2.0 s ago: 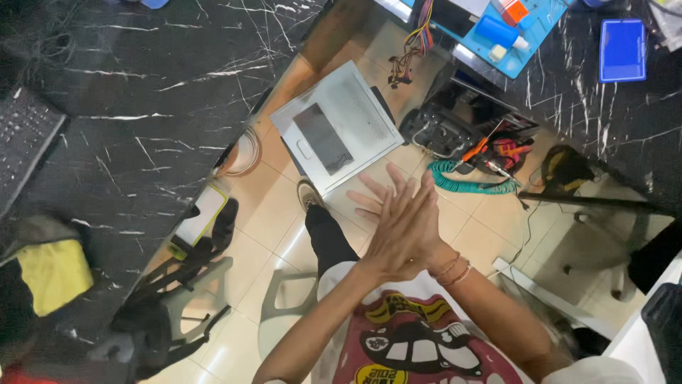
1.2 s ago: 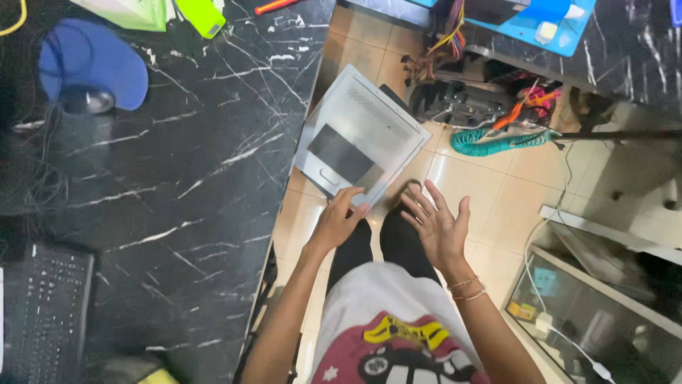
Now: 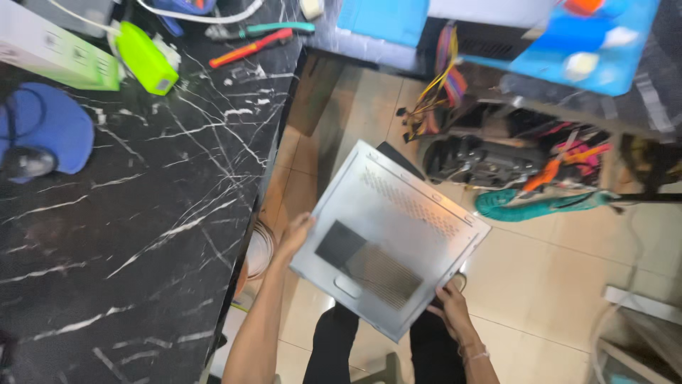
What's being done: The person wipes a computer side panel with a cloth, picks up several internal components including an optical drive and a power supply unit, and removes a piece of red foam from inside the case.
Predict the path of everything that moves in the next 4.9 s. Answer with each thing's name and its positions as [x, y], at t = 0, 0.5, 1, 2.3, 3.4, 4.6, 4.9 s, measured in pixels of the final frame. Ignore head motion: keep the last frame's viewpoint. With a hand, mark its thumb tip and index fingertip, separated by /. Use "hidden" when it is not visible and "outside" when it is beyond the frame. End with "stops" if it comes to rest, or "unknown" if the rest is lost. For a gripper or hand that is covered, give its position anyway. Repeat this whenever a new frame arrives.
computer side panel: [389, 239] [516, 361] outside outside outside outside outside
left hand: [318, 220]/[314, 215] [351, 383]/[363, 361] outside outside outside outside outside
right hand: [437, 291]/[433, 279] outside outside outside [67, 377]/[51, 379] outside outside

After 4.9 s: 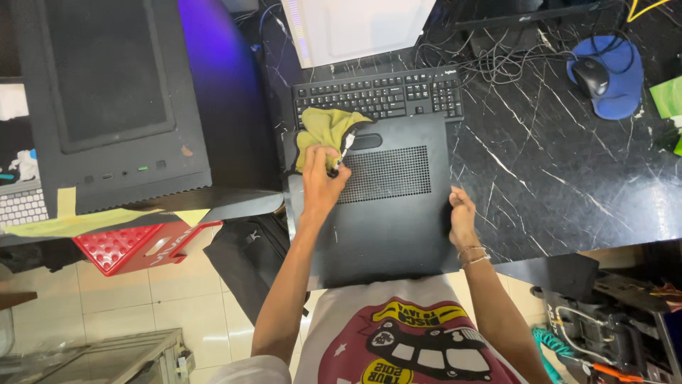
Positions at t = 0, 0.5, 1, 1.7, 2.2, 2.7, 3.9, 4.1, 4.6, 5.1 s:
computer side panel: [373, 201] [373, 210] [365, 207] [377, 218] stops
yellow cloth: [326, 132] [338, 145] [358, 143] [369, 165] [373, 174] stops
black and white pen-like tool: [345, 147] [355, 159] [375, 160] [398, 208] [409, 213] stops
black computer case: [554, 272] [554, 272] [554, 272] [554, 272] [554, 272] [554, 272] [561, 271] [559, 272] [543, 295] [534, 300]
left hand: [340, 174]/[333, 165] [349, 184]/[343, 177] [368, 184]/[363, 173] [383, 211]/[383, 189] [457, 252]/[450, 257] [591, 361]/[591, 354] [552, 249]/[534, 240] [541, 255]/[525, 246] [521, 290]/[494, 292] [496, 298]/[486, 302]
right hand: [453, 195]/[447, 188] [453, 209]/[447, 202] [442, 200]/[440, 198] [412, 209]/[423, 199] [473, 244]/[470, 243] [617, 379]/[633, 374] [556, 283]/[547, 288] [567, 287]/[550, 290] [566, 307]/[547, 310] [573, 313]/[547, 312]

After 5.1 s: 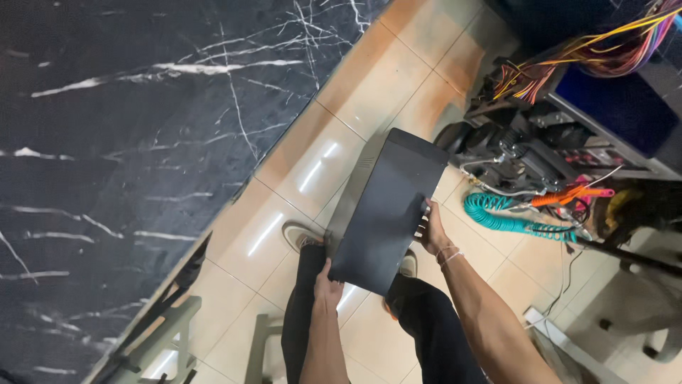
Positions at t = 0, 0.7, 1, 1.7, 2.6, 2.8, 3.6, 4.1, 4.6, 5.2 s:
black computer case: [387, 211] [409, 248] [450, 316] hidden hidden hidden hidden hidden hidden hidden
left hand: [332, 255]/[336, 262] [323, 322]/[334, 314] outside unknown
right hand: [427, 198]/[415, 211] [464, 262]/[469, 276] [563, 372]/outside unknown

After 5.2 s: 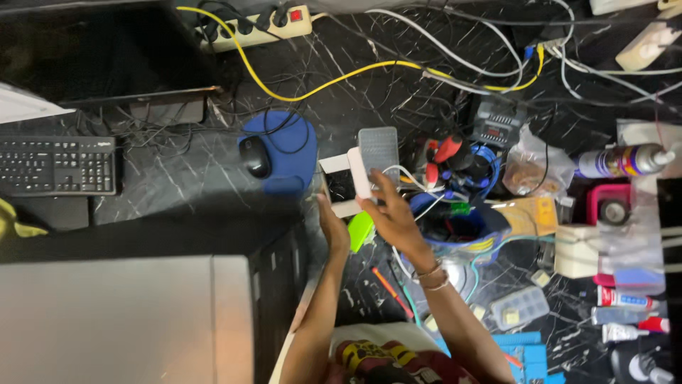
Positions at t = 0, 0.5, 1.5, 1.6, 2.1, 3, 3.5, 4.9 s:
open white and green carton: [345, 183] [362, 166] [352, 163] stops
blue mouse pad: [280, 149] [280, 149] [288, 99] [290, 91] [295, 86] [311, 78] [319, 70] [324, 96]
black wired mouse: [255, 157] [255, 157] [275, 124] [280, 126] [299, 109] [329, 74] stops
lime green device: [360, 229] [360, 229] [360, 229] [360, 229] [360, 229] [360, 229] [360, 229] [376, 236]
white charging cable: [401, 171] [401, 171] [401, 171] [401, 171] [401, 171] [401, 171] [401, 171] [365, 185]
left hand: [327, 200]/[329, 190] [329, 173]/[337, 163] [319, 145]/[297, 130] [316, 142]/[299, 131] [311, 121]/[280, 115] [353, 113]/[332, 99] [319, 121]/[318, 117] [382, 258]/[363, 228]
right hand: [360, 206]/[373, 177] [376, 185]/[373, 188] [306, 113]/[304, 114] [319, 127]/[315, 120] [339, 126]/[322, 100] [361, 85]/[347, 61] [371, 66]/[365, 59] [403, 282]/[398, 280]

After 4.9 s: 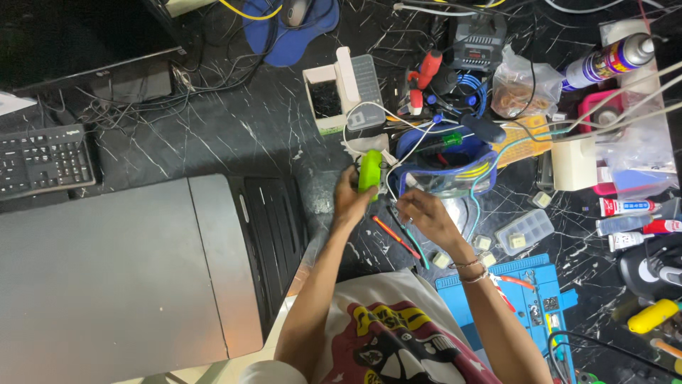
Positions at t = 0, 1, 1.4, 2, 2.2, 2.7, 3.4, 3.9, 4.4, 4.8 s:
lime green device: [370, 173] [368, 195] [367, 191] [384, 184] [387, 182] [392, 183] [407, 181] [414, 179] [418, 184] [419, 186]
white charging cable: [350, 117] [333, 169] [367, 151] [334, 157] [333, 156] [338, 158] [368, 171] [374, 150] [383, 156] [387, 158]
left hand: [379, 195]/[356, 172] [376, 214]/[368, 184] [371, 214]/[364, 182] [365, 202]/[355, 174] [374, 193]/[372, 184] [380, 194]/[378, 186] [398, 190]/[398, 180] [403, 185]/[406, 177] [405, 189]/[409, 184] [409, 192]/[412, 186]
right hand: [403, 210]/[398, 211] [368, 213]/[374, 182] [376, 210]/[384, 181] [377, 208]/[386, 170] [375, 210]/[387, 165] [378, 211]/[388, 168] [390, 209]/[405, 167] [397, 206]/[413, 164] [400, 209]/[419, 167] [401, 213]/[421, 172]

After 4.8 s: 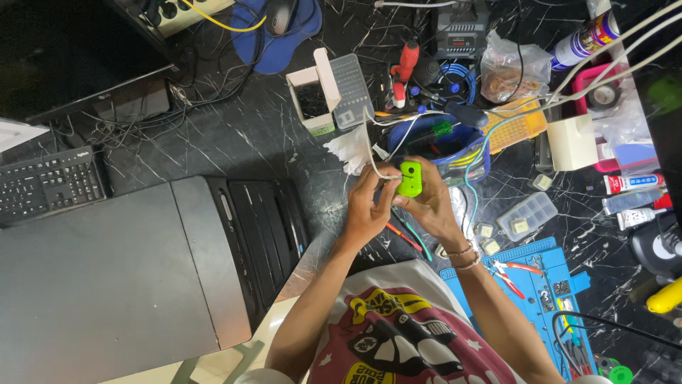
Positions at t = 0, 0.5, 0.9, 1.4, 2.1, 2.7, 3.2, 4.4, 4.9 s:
lime green device: [409, 178] [411, 180] [419, 178] [419, 180] [410, 181] [360, 173] [367, 188] [383, 194] [397, 198]
white charging cable: [370, 153] [353, 150] [360, 159] [360, 156] [350, 170] [327, 153] [319, 152] [338, 156] [347, 153]
left hand: [396, 183]/[399, 178] [389, 184]/[393, 177] [406, 192]/[404, 176] [409, 190]/[409, 181] [401, 199]/[396, 185] [360, 186]/[358, 179] [364, 186]/[360, 180] [381, 190]/[374, 199] [392, 190]/[388, 197]
right hand: [394, 206]/[411, 164] [400, 205]/[421, 162] [401, 204]/[424, 161] [405, 206]/[426, 163] [395, 211]/[405, 166] [370, 197]/[375, 169] [363, 210]/[379, 184] [380, 213]/[388, 190] [396, 217]/[403, 194]

